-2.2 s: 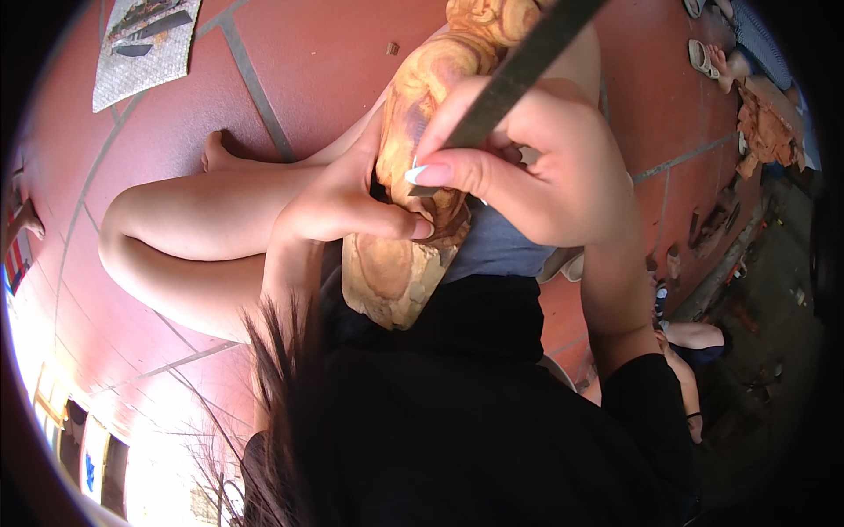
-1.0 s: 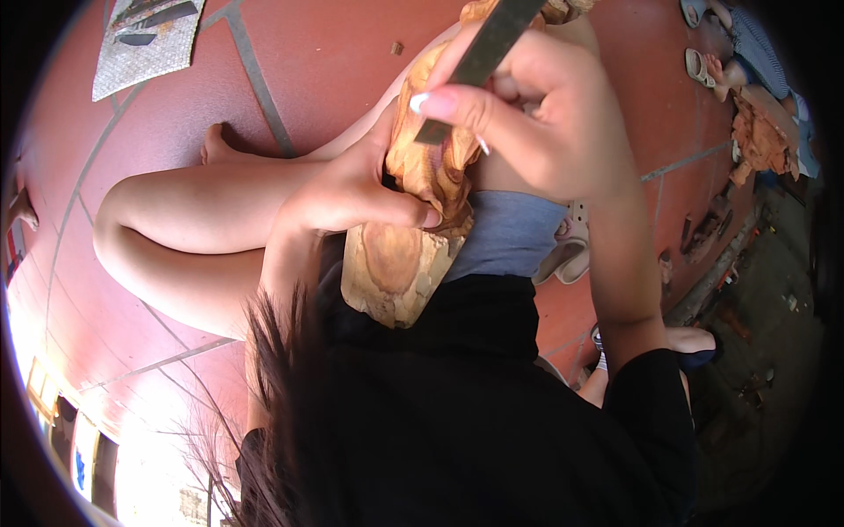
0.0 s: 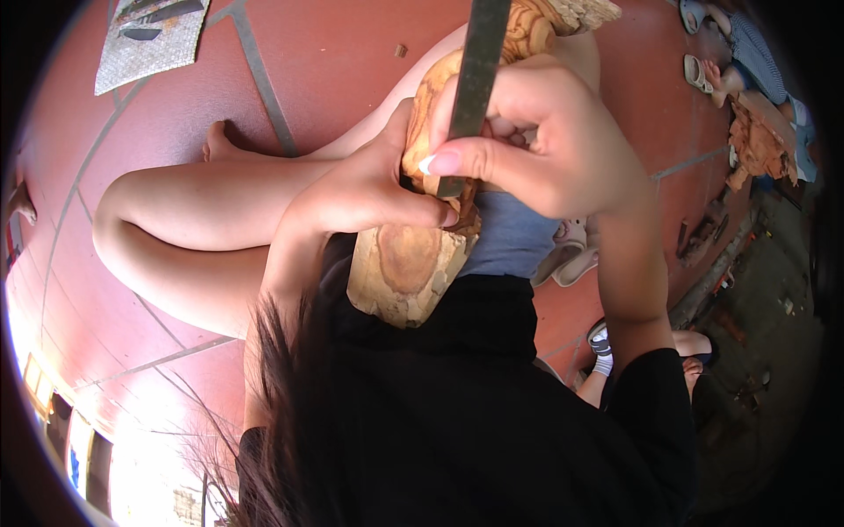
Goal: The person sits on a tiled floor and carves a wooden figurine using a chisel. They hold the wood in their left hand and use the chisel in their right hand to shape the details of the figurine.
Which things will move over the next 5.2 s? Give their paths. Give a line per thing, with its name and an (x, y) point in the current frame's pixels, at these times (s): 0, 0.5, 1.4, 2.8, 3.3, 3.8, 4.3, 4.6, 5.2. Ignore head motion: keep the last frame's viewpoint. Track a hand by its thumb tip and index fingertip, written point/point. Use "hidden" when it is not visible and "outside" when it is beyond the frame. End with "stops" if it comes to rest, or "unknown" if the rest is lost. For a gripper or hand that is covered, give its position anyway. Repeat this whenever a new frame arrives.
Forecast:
carved wooden figurine: (425, 137) (428, 134) (432, 130) (357, 46) (367, 55) (374, 64) (390, 48) (397, 40) (360, 60)
long flat metal chisel: (477, 72) (519, 81) (521, 76) (658, 158) (616, 227) (605, 226) (623, 219) (620, 211) (678, 173)
left hand: (449, 215)/(461, 108) (440, 223)/(455, 111) (442, 210)/(453, 97) (213, 97)/(402, 20) (258, 84)/(360, 29) (257, 85)/(358, 26) (279, 56)/(384, 18) (301, 40)/(392, 12) (308, 100)/(340, 23)
right hand: (444, 134)/(450, 127) (462, 124)/(460, 118) (461, 135)/(469, 123) (546, 138)/(575, 135) (489, 212)/(490, 176) (460, 194)/(487, 189) (504, 189)/(497, 182) (494, 181)/(508, 181) (686, 158)/(582, 168)

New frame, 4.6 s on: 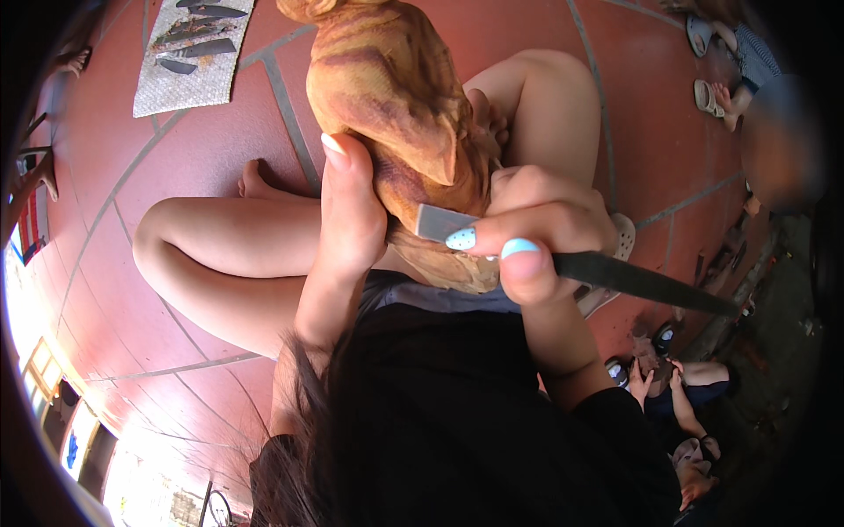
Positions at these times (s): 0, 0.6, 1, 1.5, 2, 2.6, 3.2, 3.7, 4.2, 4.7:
carved wooden figurine: (396, 121) (367, 138) (295, 239) (366, 278) (418, 230) (429, 182) (418, 183) (442, 189) stops
long flat metal chisel: (578, 265) (638, 226) (557, 254) (661, 263) (634, 203) (547, 172) (568, 192) (567, 231) (564, 245) (571, 218)
left hand: (316, 140)/(395, 84) (324, 183)/(351, 95) (252, 288)/(229, 174) (418, 455)/(257, 226) (483, 313)/(342, 139) (420, 191)/(445, 180) (446, 181)/(431, 164) (471, 187)/(438, 158) (487, 196)/(446, 162) (483, 198)/(445, 165)
right hand: (467, 246)/(483, 243) (638, 215)/(553, 226) (477, 250)/(483, 211) (608, 208)/(590, 161) (581, 138)/(567, 119) (450, 134)/(453, 133) (489, 155)/(488, 144) (505, 179)/(514, 172) (513, 191)/(514, 182) (517, 175)/(513, 171)

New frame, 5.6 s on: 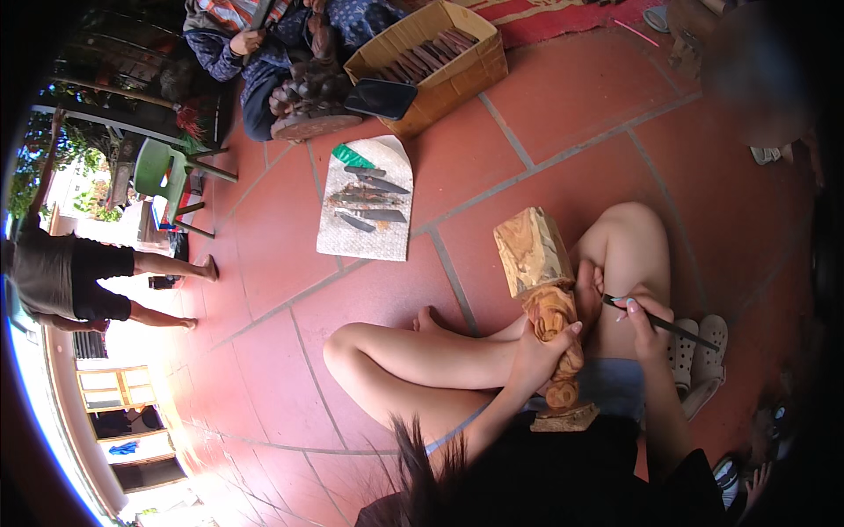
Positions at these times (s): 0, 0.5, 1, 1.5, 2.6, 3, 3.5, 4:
long flat metal chisel: (659, 321) (656, 323) (614, 360) (614, 355) (626, 361) (613, 355) (625, 351) (624, 366)
left hand: (577, 325)/(560, 311) (579, 330)/(553, 300) (577, 340)/(557, 307) (576, 341)/(558, 308) (565, 340)/(559, 322) stops
right hand: (630, 303)/(620, 305) (631, 303)/(622, 291) (585, 339)/(588, 323) (589, 327)/(588, 321) (593, 325)/(588, 323) (589, 326)/(586, 322) (605, 321)/(588, 316) (595, 332)/(589, 331)

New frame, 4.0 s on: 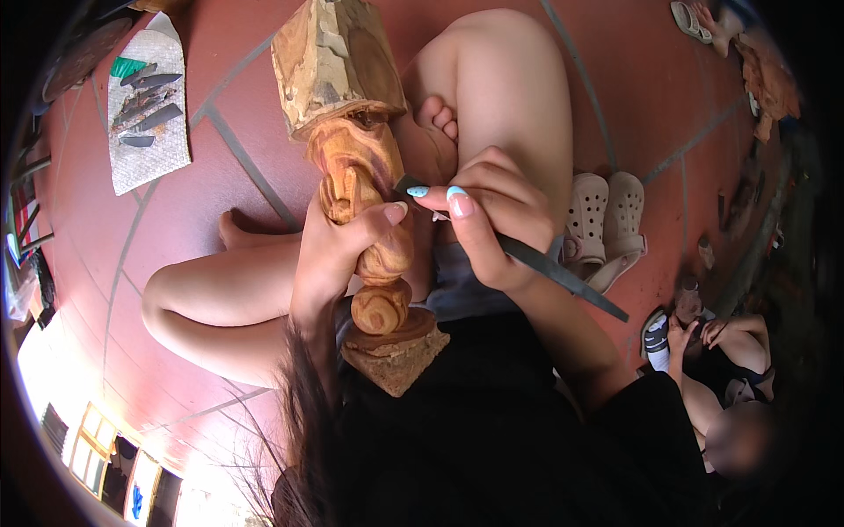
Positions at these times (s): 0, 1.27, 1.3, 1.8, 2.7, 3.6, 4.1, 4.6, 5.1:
carved wooden figurine: (359, 187) (385, 172) (385, 173) (375, 171) (363, 174) (355, 170) (340, 205) (343, 280) (333, 277)
long flat metal chisel: (514, 248) (498, 227) (500, 226) (498, 220) (513, 215) (516, 207) (575, 223) (484, 313) (433, 280)
left hand: (395, 208)/(386, 178) (434, 202)/(346, 147) (433, 202)/(347, 147) (423, 194)/(371, 142) (423, 194)/(395, 128) (406, 188)/(393, 150) (334, 238)/(384, 205) (289, 344)/(416, 269) (299, 362)/(426, 274)
right hand: (444, 190)/(433, 189) (455, 170)/(443, 148) (456, 171)/(443, 150) (453, 163)/(440, 151) (455, 158)/(441, 156) (456, 155)/(431, 159) (551, 214)/(492, 192) (462, 394)/(418, 295) (441, 386)/(391, 280)

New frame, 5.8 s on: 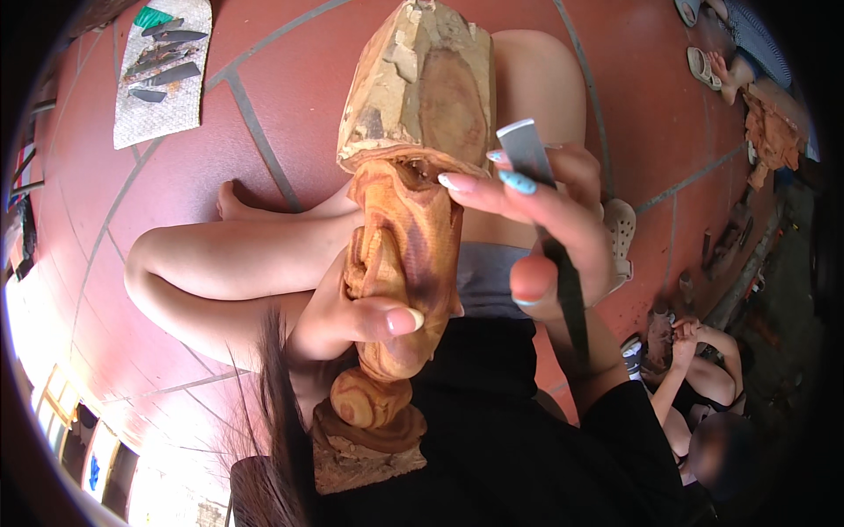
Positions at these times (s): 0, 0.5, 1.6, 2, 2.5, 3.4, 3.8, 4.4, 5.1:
carved wooden figurine: (400, 253) (387, 202) (420, 206) (416, 207) (416, 206) (424, 207) stops
long flat metal chisel: (554, 244) (560, 249) (537, 256) (560, 245) (549, 244) (567, 233) (559, 235) (557, 234) (565, 223)
left hand: (407, 322)/(450, 250) (427, 231)/(424, 164) (462, 236)/(395, 172) (460, 234)/(396, 168) (462, 231)/(395, 168) (458, 236)/(398, 171) (465, 235)/(392, 174) stops
right hand: (518, 311)/(502, 167) (528, 257)/(494, 191) (493, 201)/(477, 199) (501, 189)/(479, 196) (495, 184)/(471, 192) (504, 177)/(480, 195) (500, 175)/(478, 197) (493, 175)/(474, 200) (499, 168)/(475, 195)

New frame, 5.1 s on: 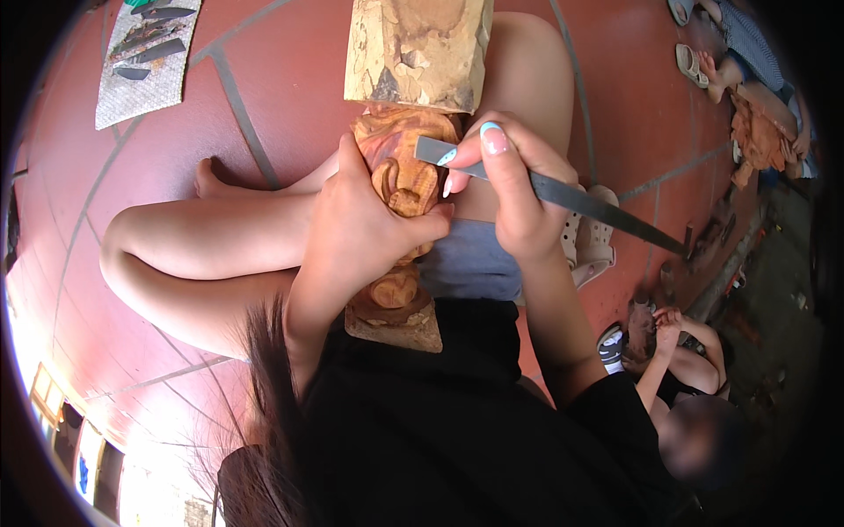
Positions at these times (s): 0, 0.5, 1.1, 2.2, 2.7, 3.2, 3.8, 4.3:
long flat metal chisel: (554, 192) (555, 188) (549, 191) (553, 192) (577, 187) (566, 193) stops
right hand: (487, 134)/(461, 163) (507, 136)/(470, 162) (499, 137)/(466, 165) (501, 134)/(467, 162) (509, 131)/(481, 163) (504, 134)/(476, 168) (500, 140)/(473, 167) (517, 139)/(483, 167)

